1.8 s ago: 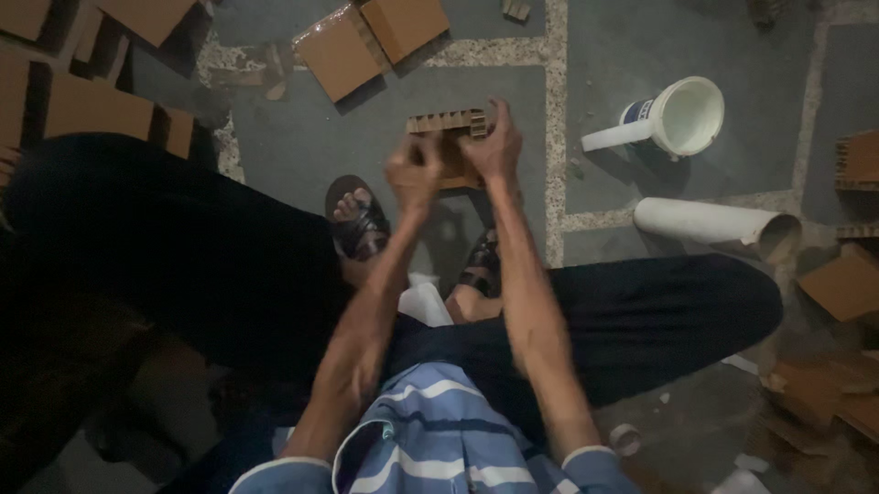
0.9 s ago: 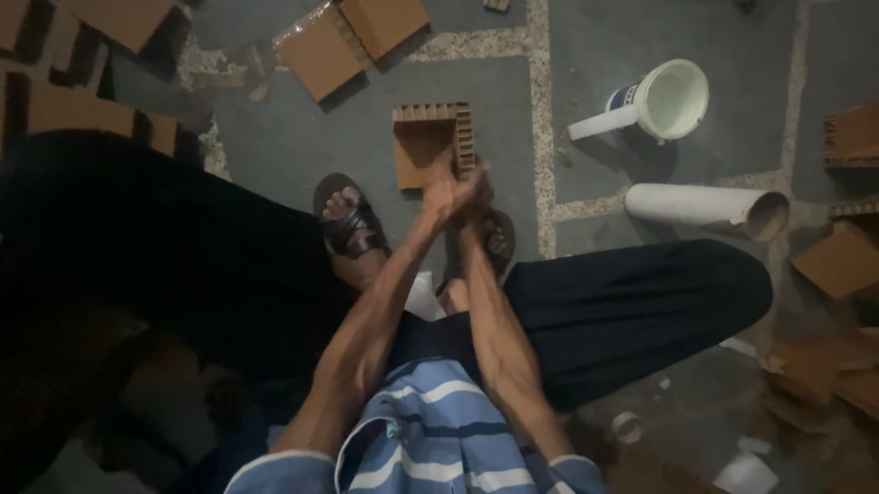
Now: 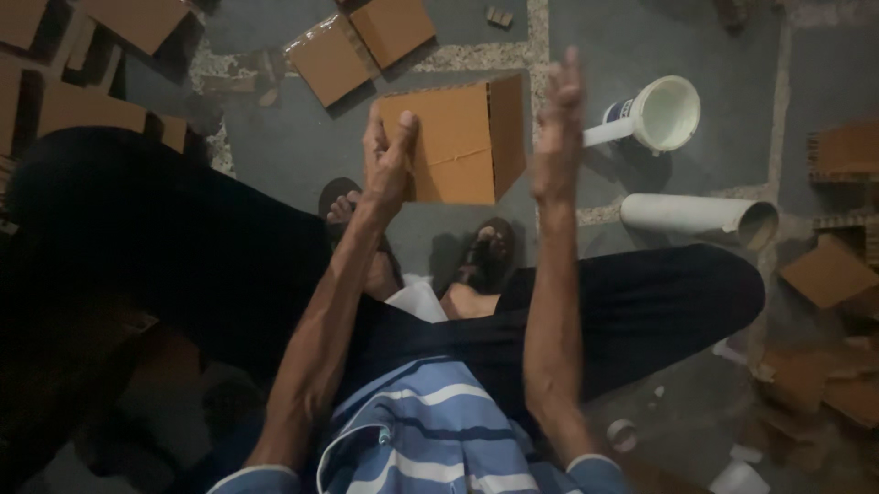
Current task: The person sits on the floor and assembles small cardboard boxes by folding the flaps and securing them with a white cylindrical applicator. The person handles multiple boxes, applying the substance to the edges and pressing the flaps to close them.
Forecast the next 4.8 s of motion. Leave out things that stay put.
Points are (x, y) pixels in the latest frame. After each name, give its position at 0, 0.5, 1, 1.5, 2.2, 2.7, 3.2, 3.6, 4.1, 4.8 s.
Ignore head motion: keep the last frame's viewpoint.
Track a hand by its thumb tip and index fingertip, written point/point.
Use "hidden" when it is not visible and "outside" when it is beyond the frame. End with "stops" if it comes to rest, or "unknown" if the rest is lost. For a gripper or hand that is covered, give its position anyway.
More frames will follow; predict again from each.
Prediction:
brown honeycomb cardboard corner box: (453, 140) (460, 166) (458, 171) (462, 178) (470, 181) (466, 175) (458, 172) (469, 161) (453, 166) (448, 154)
left hand: (411, 118)/(413, 104) (450, 148)/(443, 135) (447, 151)/(437, 132) (452, 159)/(445, 138) (457, 158)/(447, 134) (456, 161)/(445, 135) (452, 152)/(447, 134) (429, 136)/(444, 128) (432, 140)/(445, 131) (425, 131)/(432, 119)
right hand: (577, 106)/(577, 54) (551, 106)/(579, 57) (556, 109)/(587, 61) (570, 94)/(601, 49) (588, 80)/(631, 42) (588, 86)/(640, 49) (583, 49)/(642, 14) (595, 42)/(641, 6) (521, 25)/outside (526, 91)/(584, 50)

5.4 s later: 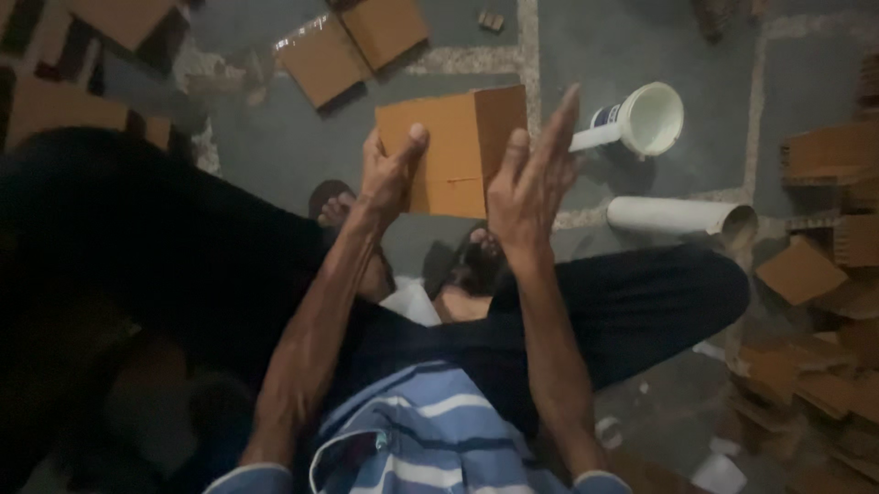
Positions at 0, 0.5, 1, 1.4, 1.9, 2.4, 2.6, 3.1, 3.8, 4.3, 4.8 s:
brown honeycomb cardboard corner box: (452, 148) (459, 161) (462, 178) (468, 180) (467, 185) (469, 185) (462, 182) (465, 149) (464, 143) (462, 111) (778, 61)
left hand: (422, 129)/(425, 120) (433, 141)/(439, 128) (452, 155)/(444, 137) (454, 161)/(447, 141) (457, 165)/(449, 143) (458, 162)/(451, 143) (453, 155)/(447, 140) (423, 130)/(432, 120) (413, 122)/(422, 112) (436, 123)/(432, 122) (329, 92)/(304, 112)
right hand: (530, 131)/(583, 89) (543, 111)/(602, 74) (564, 91)/(613, 53) (582, 60)/(631, 28) (583, 77)/(630, 48) (584, 74)/(635, 45) (576, 62)/(626, 29) (617, 131)/(645, 71) (613, 114)/(659, 101) (445, 170)/(501, 140) (625, 130)/(615, 142)

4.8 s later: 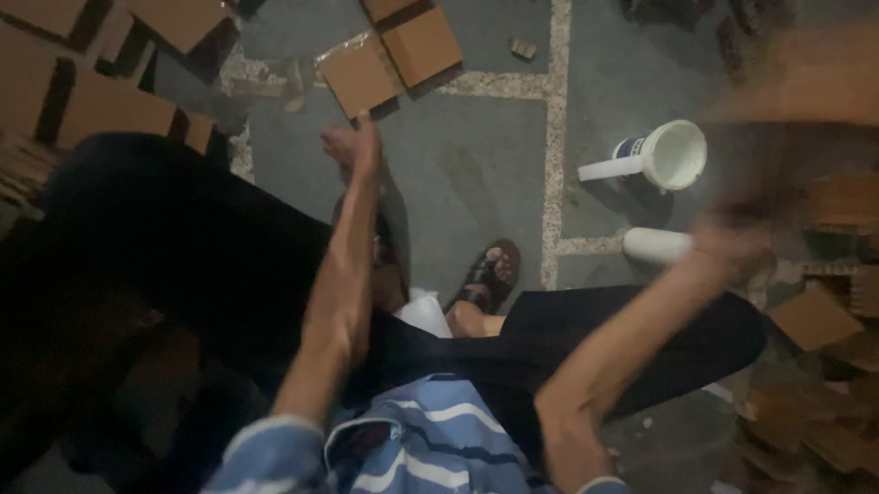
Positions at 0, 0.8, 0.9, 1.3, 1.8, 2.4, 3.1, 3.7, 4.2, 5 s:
brown honeycomb cardboard corner box: (389, 56) (395, 41) (396, 43) (418, 24) (505, 140) (464, 169) (452, 170) (458, 187) (462, 188) (479, 181)
left hand: (364, 105)/(338, 122) (388, 88)/(339, 95) (388, 85)/(335, 93) (396, 3)/outside (450, 61)/(431, 25) (434, 118)/(429, 98) (433, 124)/(425, 107) (442, 173)/(468, 149) (448, 174)/(472, 151) (483, 166)/(476, 132)
right hand: (648, 168)/(636, 178) (553, 176)/(552, 165) (540, 178)/(544, 166) (536, 177)/(536, 167) (614, 184)/(571, 158) (491, 201)/(516, 186) (472, 204)/(498, 185) (474, 195)/(496, 187) (471, 202)/(499, 183) (573, 203)/(566, 205)

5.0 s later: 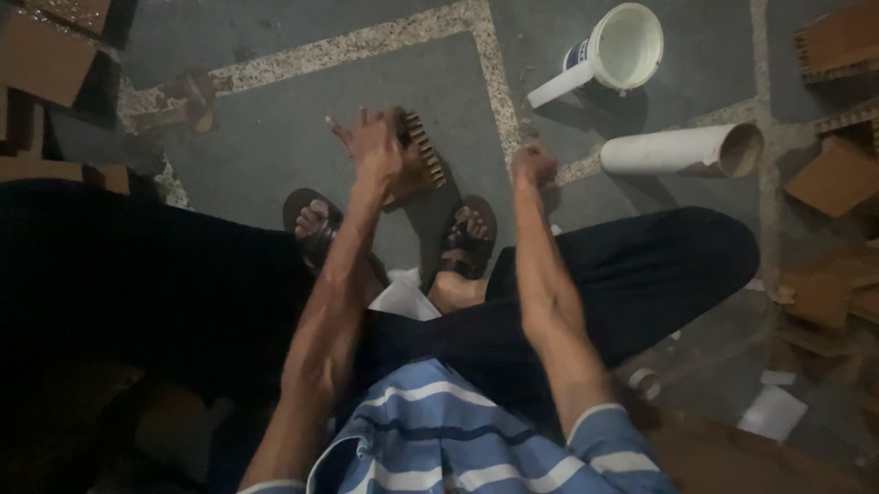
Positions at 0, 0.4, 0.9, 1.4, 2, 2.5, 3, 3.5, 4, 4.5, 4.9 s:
brown honeycomb cardboard corner box: (412, 161) (414, 161) (411, 163) (391, 168) (391, 168) (388, 164) (398, 162) (399, 159) (364, 134) (375, 151) (379, 185)
thin yellow rubber band: hidden hidden (486, 134) (412, 132) (387, 155) (391, 167) hidden hidden hidden (386, 139) (410, 167)
left hand: (416, 141)/(398, 107) (419, 154)/(398, 118) (417, 146)/(404, 118) (402, 126)/(395, 105) (327, 153)/(332, 122) (340, 162)/(308, 148) (414, 135)/(335, 83) (410, 145)/(355, 102) (430, 165)/(388, 133) (317, 128)/(340, 121) (365, 152)/(363, 139)
right hand: (533, 145)/(528, 148) (527, 147)/(526, 150) (486, 122)/(487, 122) (418, 132)/(417, 130) (432, 155)/(437, 110) (424, 168)/(422, 130) (420, 205)/(425, 162) (433, 172)/(430, 161) (412, 165)/(416, 163) (558, 98)/(506, 96) (460, 119)/(442, 67)

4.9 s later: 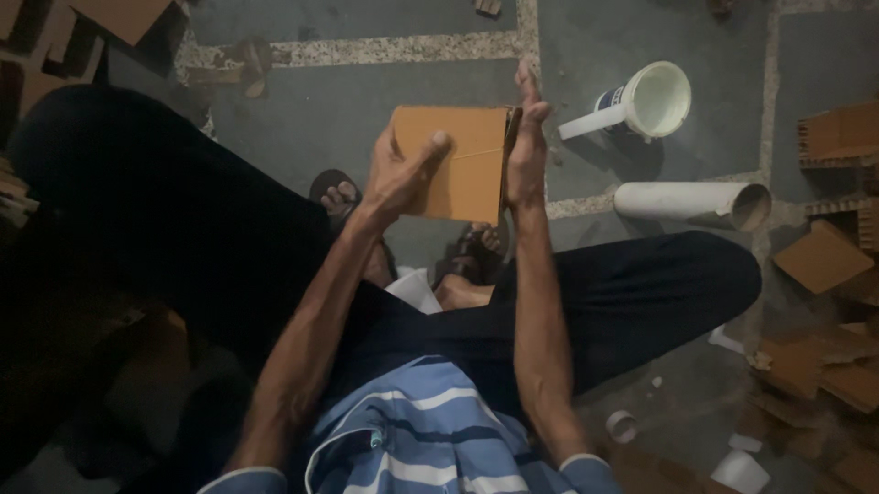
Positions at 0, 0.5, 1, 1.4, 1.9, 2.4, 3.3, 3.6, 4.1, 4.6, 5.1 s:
brown honeycomb cardboard corner box: (455, 162) (456, 165) (463, 176) (465, 179) (459, 180) (456, 176) (445, 149) (462, 153) (451, 171) (443, 163) (465, 176)
thin yellow rubber band: (474, 154) (479, 160) (487, 173) (489, 179) (485, 182) (477, 179) (450, 147) (451, 145) (474, 166) (467, 163) (476, 170)
left hand: (438, 130)/(431, 120) (450, 140)/(433, 118) (460, 158)/(443, 137) (462, 165)/(447, 140) (457, 165)/(443, 139) (447, 156)/(436, 131) (416, 131)/(420, 119) (415, 129)/(435, 126) (441, 154)/(450, 139) (432, 144)/(430, 127) (444, 149)/(448, 129)
right hand: (543, 114)/(524, 65) (544, 122)/(526, 77) (566, 81)/(539, 60) (572, 75)/(548, 61) (574, 84)/(557, 63) (559, 110)/(570, 77) (520, 160)/(539, 123) (665, 247)/(680, 139) (604, 171)/(618, 76) (567, 218)/(598, 120) (553, 147)/(562, 113)

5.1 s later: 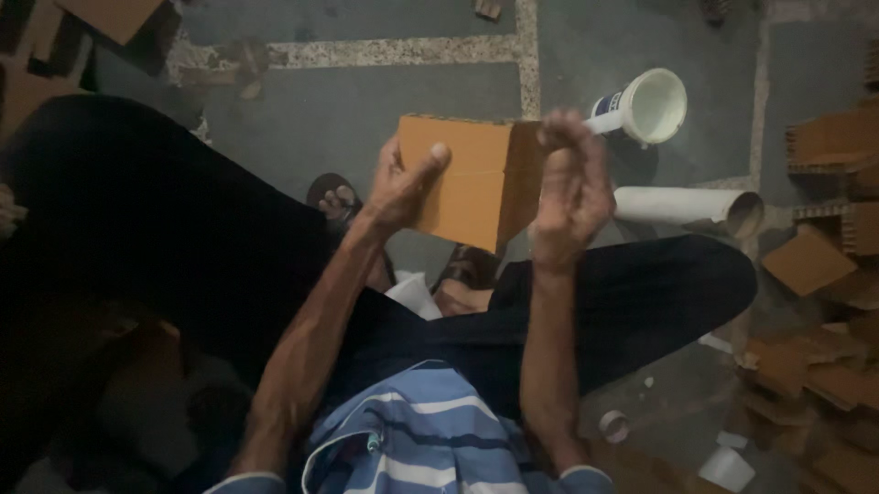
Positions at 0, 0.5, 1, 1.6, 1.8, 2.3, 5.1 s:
brown honeycomb cardboard corner box: (467, 178) (472, 180) (467, 174) (470, 192) (462, 176) (458, 146) hidden
stack of flat cardboard blanks: (117, 16) (117, 16) (117, 16) (117, 16) (117, 16) (117, 16) outside
thin yellow rubber band: (477, 172) (487, 177) (477, 193) (483, 213) (473, 197) (460, 165) hidden
left hand: (445, 151)/(447, 130) (449, 152)/(452, 133) (452, 149)/(448, 127) (467, 166)/(462, 140) (453, 146)/(449, 124) (421, 123)/(432, 119) outside
right hand: (557, 151)/(566, 118) (522, 177)/(530, 171) (547, 191)/(551, 183) (648, 154)/(678, 60) (582, 214)/(625, 126) (567, 225)/(611, 158) (640, 99)/(665, 42)

